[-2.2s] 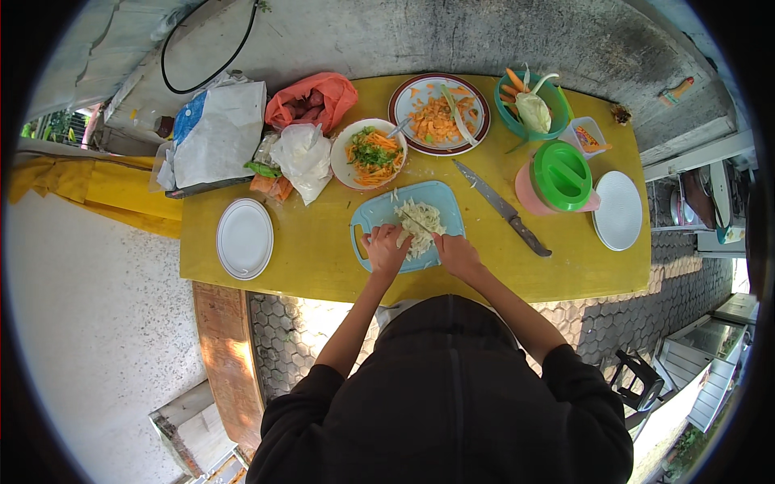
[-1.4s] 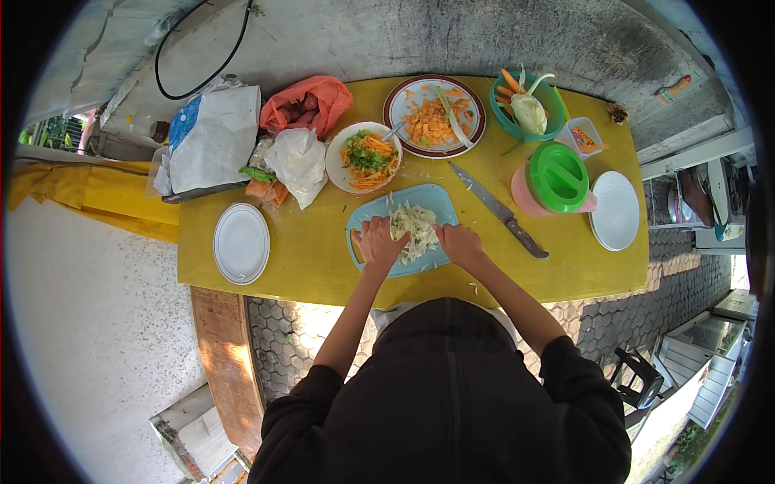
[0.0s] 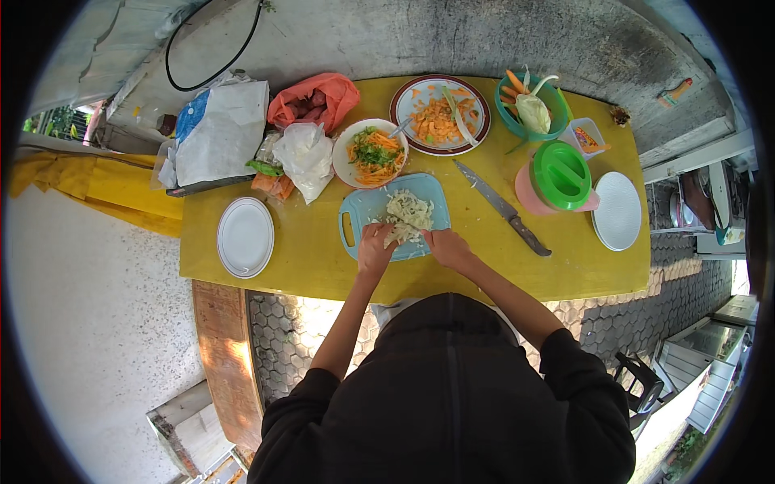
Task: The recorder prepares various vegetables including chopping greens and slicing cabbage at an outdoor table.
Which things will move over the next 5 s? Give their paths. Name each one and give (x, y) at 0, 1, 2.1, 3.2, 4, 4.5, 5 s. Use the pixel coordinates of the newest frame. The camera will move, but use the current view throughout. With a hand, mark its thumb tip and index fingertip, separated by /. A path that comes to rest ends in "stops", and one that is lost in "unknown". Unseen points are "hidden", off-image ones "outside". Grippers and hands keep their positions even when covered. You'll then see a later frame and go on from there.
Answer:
small paring knife: (414, 229) (412, 237) (407, 239) (422, 231) (437, 230) (465, 281) (461, 242)
left hand: (397, 245)/(392, 228) (406, 240)/(392, 228) (389, 235)/(380, 227) (391, 214)/(384, 207) (390, 217)/(391, 210) (383, 219)/(383, 212) (392, 210)/(391, 199)
right hand: (423, 233)/(435, 246) (422, 238)/(433, 249) (421, 247)/(434, 256) (426, 234)/(440, 245) (453, 245)/(468, 244) (480, 288)/(484, 280) (456, 253)/(459, 249)

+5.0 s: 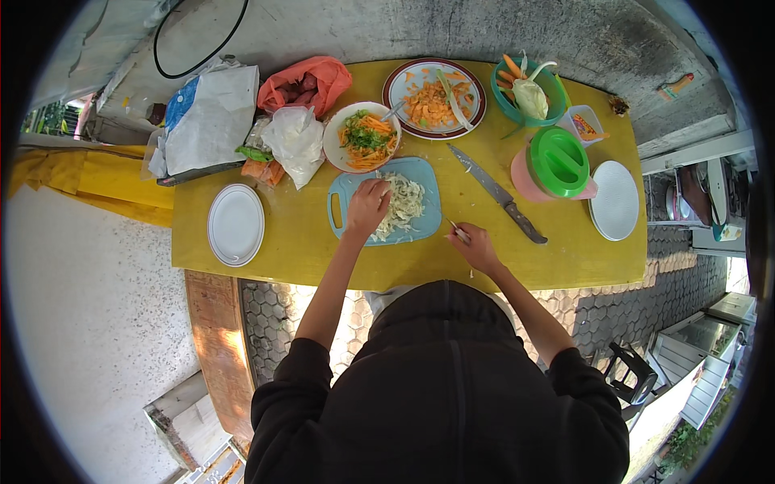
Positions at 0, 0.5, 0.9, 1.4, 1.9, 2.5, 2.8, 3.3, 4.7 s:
small paring knife: (457, 229) (460, 226) (457, 267) (428, 200) (421, 205) (421, 206) (415, 199) (409, 197) (412, 225)
left hand: (387, 195)/(386, 184) (392, 195)/(386, 182) (389, 194)/(380, 182) (382, 184)/(368, 179) (379, 178)/(372, 180) (405, 206)/(392, 188) (403, 207)/(395, 194) (400, 206)/(394, 199) (380, 240)/(363, 213)
right hand: (452, 239)/(454, 236) (459, 246)/(463, 238) (471, 279)/(476, 270) (426, 206)/(433, 200) (427, 212)/(431, 213) (426, 217)/(436, 220) (425, 207)/(433, 214) (418, 207)/(427, 214) (418, 231)/(429, 233)

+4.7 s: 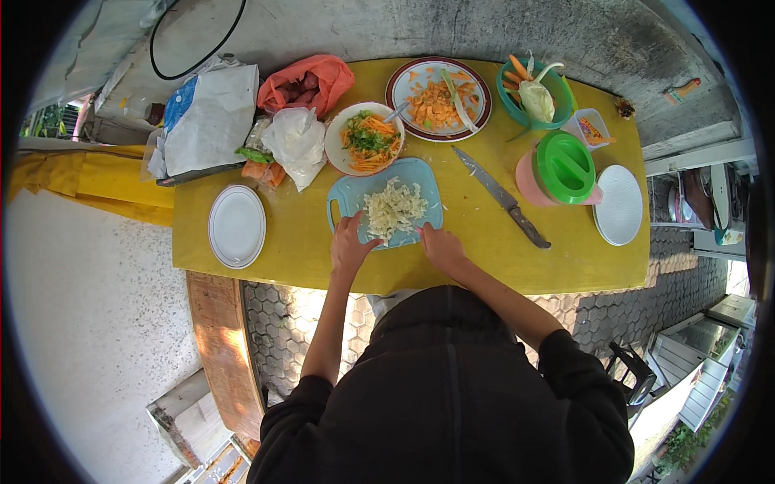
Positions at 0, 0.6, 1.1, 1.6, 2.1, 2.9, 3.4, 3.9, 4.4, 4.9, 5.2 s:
small paring knife: (414, 227) (413, 229) (411, 227) (430, 235) (430, 229) (417, 224) (426, 223) (444, 200) (459, 175) (446, 189) (442, 184)
left hand: (381, 242)/(365, 215) (379, 231)/(369, 216) (406, 229)/(377, 195) (405, 228)/(369, 197) (389, 224)/(361, 199) (407, 231)/(375, 209) (405, 221)/(406, 215) (382, 207)/(382, 205) (358, 216)/(353, 210) (340, 231)/(330, 230) (338, 228)/(331, 229)
right hand: (420, 233)/(431, 235) (421, 235)/(431, 236) (421, 235)/(430, 236) (439, 246)/(449, 246) (435, 232)/(445, 235) (427, 228)/(437, 237) (440, 226)/(450, 238) (444, 207)/(453, 207) (453, 188)/(458, 187) (448, 192)/(452, 189) (442, 187)/(446, 185)

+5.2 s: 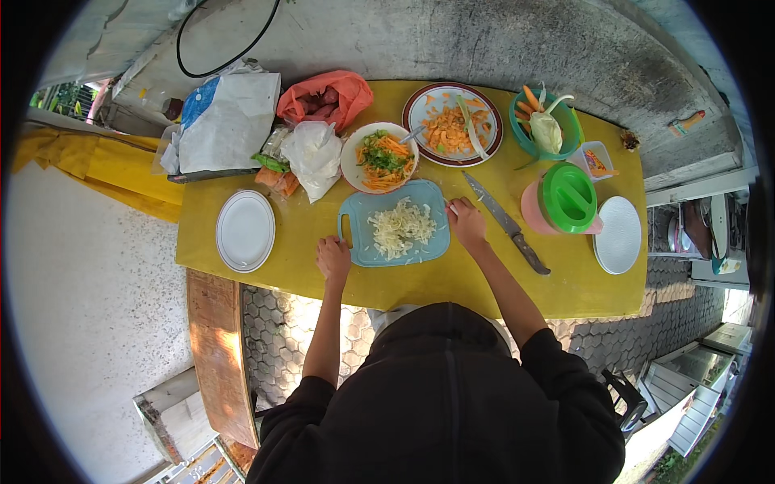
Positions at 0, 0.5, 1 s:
light blue cutting board: (394, 224) (412, 221) (413, 231)
small paring knife: (449, 207) (458, 212) (470, 199)
pile of shredded cabbage: (401, 227) (420, 223) (424, 233)
left hand: (345, 242)/(338, 242) (372, 248)/(355, 240) (364, 238)/(369, 239)
right hand: (449, 210)/(453, 209) (452, 214)/(459, 209) (470, 216)/(475, 221)

